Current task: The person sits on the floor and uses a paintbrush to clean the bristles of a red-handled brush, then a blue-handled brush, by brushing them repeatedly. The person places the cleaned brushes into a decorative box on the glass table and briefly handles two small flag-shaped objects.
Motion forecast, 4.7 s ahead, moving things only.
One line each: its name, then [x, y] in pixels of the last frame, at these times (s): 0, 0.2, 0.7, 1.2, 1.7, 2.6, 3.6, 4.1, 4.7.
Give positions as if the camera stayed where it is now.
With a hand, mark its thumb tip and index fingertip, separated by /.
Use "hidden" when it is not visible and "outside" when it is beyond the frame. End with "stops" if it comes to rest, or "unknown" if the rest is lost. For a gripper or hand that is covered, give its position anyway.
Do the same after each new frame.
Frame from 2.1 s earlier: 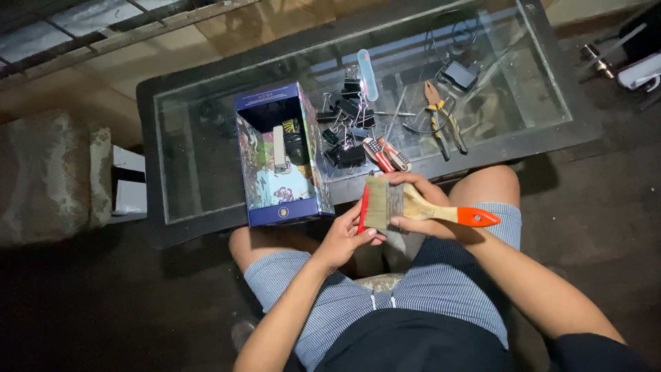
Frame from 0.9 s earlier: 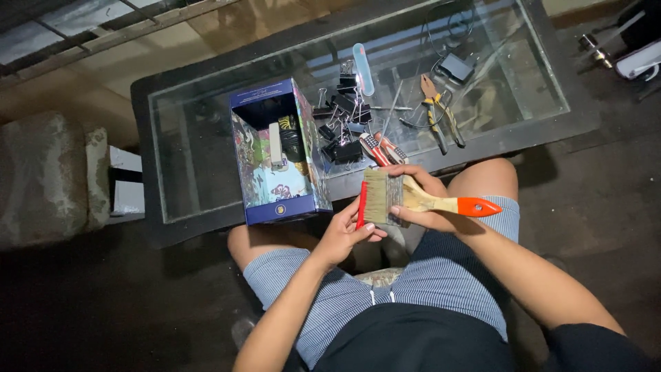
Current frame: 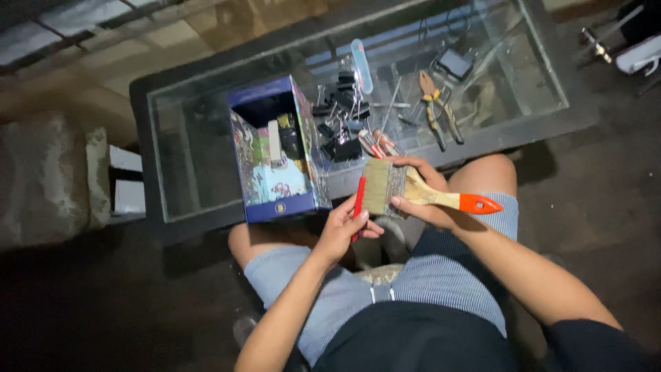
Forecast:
paintbrush with orange-tipped wooden handle: [423, 193] [426, 191] [426, 192] [422, 192] [424, 194] [418, 194] [426, 189] [410, 208] [399, 219]
left hand: [368, 212]/[366, 188] [370, 218]/[370, 186] [369, 217]/[369, 187] [371, 214]/[370, 186] [371, 206]/[372, 186] [375, 222]/[372, 189] [367, 206]/[370, 186] [355, 194]/[364, 179] [346, 192]/[353, 177]
right hand: [391, 198]/[395, 160] [392, 195]/[396, 157] [393, 195]/[397, 155] [389, 195]/[396, 155] [390, 197]/[394, 161] [387, 203]/[386, 168] [395, 190]/[398, 156] [377, 217]/[376, 185] [369, 226]/[368, 196]

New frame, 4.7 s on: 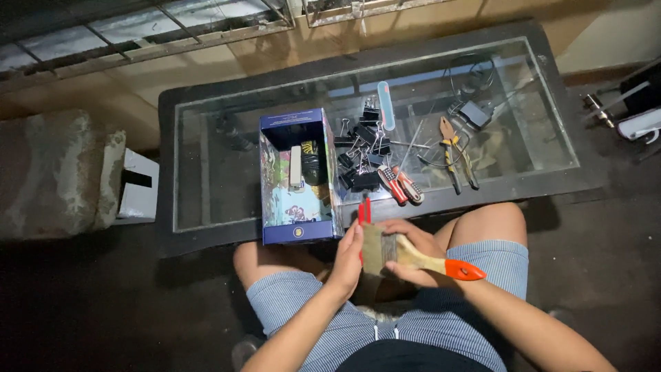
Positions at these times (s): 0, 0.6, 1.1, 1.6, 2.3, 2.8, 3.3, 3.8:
paintbrush with orange-tipped wooden handle: [415, 259] [437, 239] [421, 269] [441, 240] [428, 249] [426, 250] [442, 237] [419, 262]
red utility knife: [364, 229] [382, 244] [367, 235] [379, 248] [366, 235] [369, 237] [380, 257] [374, 241]
left hand: [362, 225]/[369, 211] [378, 240]/[384, 228] [361, 232]/[372, 220] [377, 240]/[383, 228] [367, 229]/[372, 215] [371, 233]/[377, 220] [383, 244]/[390, 231] [374, 237]/[380, 225]
right hand: [385, 263]/[386, 233] [401, 232]/[422, 205] [395, 267]/[392, 243] [408, 233]/[422, 205] [402, 249]/[395, 220] [393, 250]/[395, 223] [409, 234]/[418, 203] [391, 264]/[391, 236]

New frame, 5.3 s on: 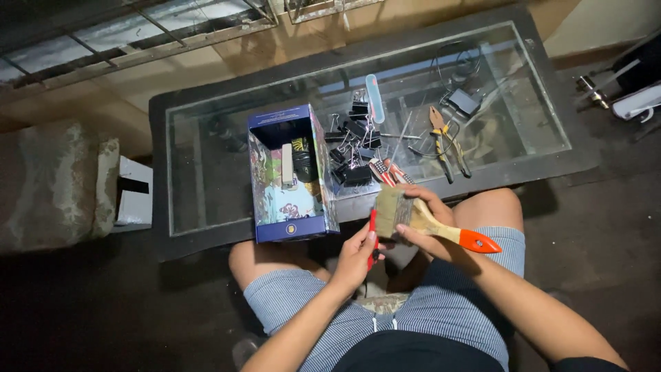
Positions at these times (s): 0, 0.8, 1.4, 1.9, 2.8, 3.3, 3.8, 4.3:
paintbrush with orange-tipped wooden handle: [430, 225] [431, 218] [417, 227] [422, 214] [428, 215] [433, 215] [448, 201] [415, 243]
red utility knife: [372, 238] [370, 241] [359, 233] [361, 230] [364, 226] [366, 230] [371, 228] [364, 215]
left hand: [375, 231]/[376, 215] [369, 227]/[380, 220] [358, 219]/[368, 208] [361, 220]/[367, 209] [373, 229]/[369, 208] [379, 234]/[375, 209] [377, 236]/[379, 216] [355, 221]/[366, 211]
right hand: [393, 226]/[405, 194] [402, 222]/[413, 189] [385, 232]/[393, 194] [396, 220]/[407, 174] [398, 217]/[409, 174] [399, 218]/[410, 175] [417, 196]/[437, 156] [385, 246]/[392, 203]

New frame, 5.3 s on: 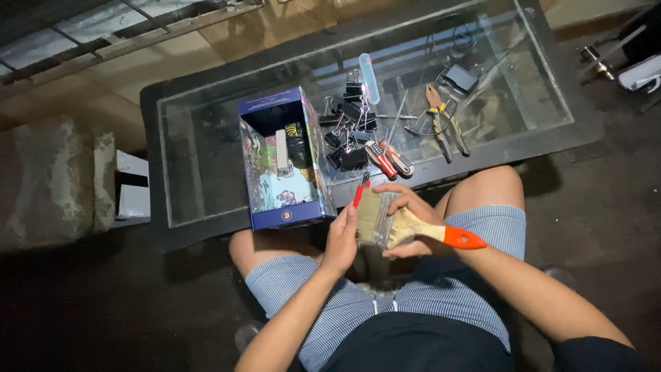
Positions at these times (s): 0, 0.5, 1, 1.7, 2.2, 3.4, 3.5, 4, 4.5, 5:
paintbrush with orange-tipped wooden handle: [411, 226] [436, 188] [416, 227] [468, 167] [461, 169] [453, 170] stops
red utility knife: [357, 200] [370, 210] [364, 208] [295, 156] [274, 135] [274, 141] [273, 141] [275, 141] hidden hidden
left hand: [355, 207]/[368, 196] [361, 208]/[376, 200] [354, 209]/[369, 202] [300, 169]/[303, 156] [274, 159]/[273, 156] [280, 158]/[276, 156] [280, 158]/[277, 156] [281, 162]/[278, 157] [279, 158]/[277, 155] [285, 146]/[278, 152]
right hand: [382, 255]/[392, 215] [394, 201]/[424, 173] [385, 259]/[393, 203] [423, 178]/[465, 144] [419, 182]/[457, 145] [414, 185]/[449, 145] stops

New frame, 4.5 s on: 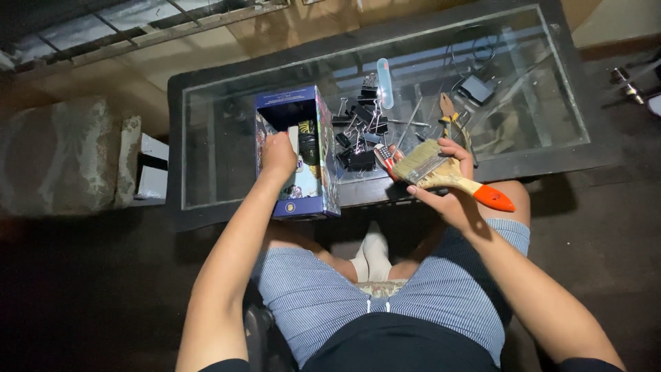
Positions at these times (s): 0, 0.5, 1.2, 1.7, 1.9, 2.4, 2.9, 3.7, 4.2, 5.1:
paintbrush with orange-tipped wooden handle: [450, 177] [449, 176] [468, 171] [451, 183] [432, 194] [390, 234] [388, 229] [384, 228] [417, 189] [397, 219]
left hand: [287, 151]/[286, 149] [295, 140]/[288, 146] [305, 134]/[289, 127] [350, 199]/[348, 184] [364, 221]/[368, 209] [378, 259]/[370, 208] [362, 252]/[363, 202] [349, 245]/[355, 224] [359, 220]/[351, 228] [376, 246]/[356, 190]
right hand: [409, 188]/[446, 152] [409, 188]/[445, 151] [425, 173]/[477, 141] [407, 193]/[468, 139] [394, 218]/[438, 146] [378, 272]/[366, 201] [385, 233]/[374, 207] [380, 229]/[372, 215] [417, 196]/[418, 196] [409, 222]/[404, 220]

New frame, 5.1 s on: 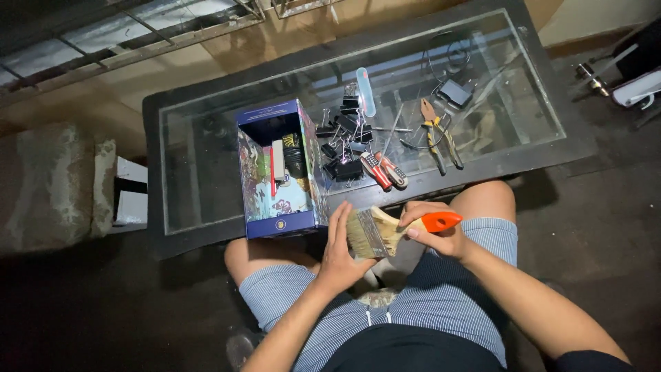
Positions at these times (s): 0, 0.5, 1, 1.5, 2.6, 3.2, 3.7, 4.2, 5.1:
paintbrush with orange-tipped wooden handle: [395, 227] [395, 222] [395, 224] [427, 172] [390, 106] [395, 193] [412, 227] [415, 231] [403, 223]
light blue nail file: [366, 92] [366, 92] [366, 92] [366, 92] hidden [337, 165] [337, 222] [358, 224] [349, 223]
left hand: [375, 256]/[350, 200] [368, 253]/[351, 207] [361, 256]/[351, 211] [367, 237]/[363, 231] [344, 227]/[345, 220] [336, 228]/[339, 214] [348, 231]/[351, 220] [362, 232]/[362, 219] [343, 225]/[352, 215]
right hand: [407, 230]/[401, 228] [381, 226]/[377, 207] [377, 233]/[367, 204] [401, 169]/[407, 183] [374, 107]/[388, 99] [359, 189]/[361, 171] [391, 206]/[382, 201] [417, 222]/[400, 229] [387, 225]/[390, 222]

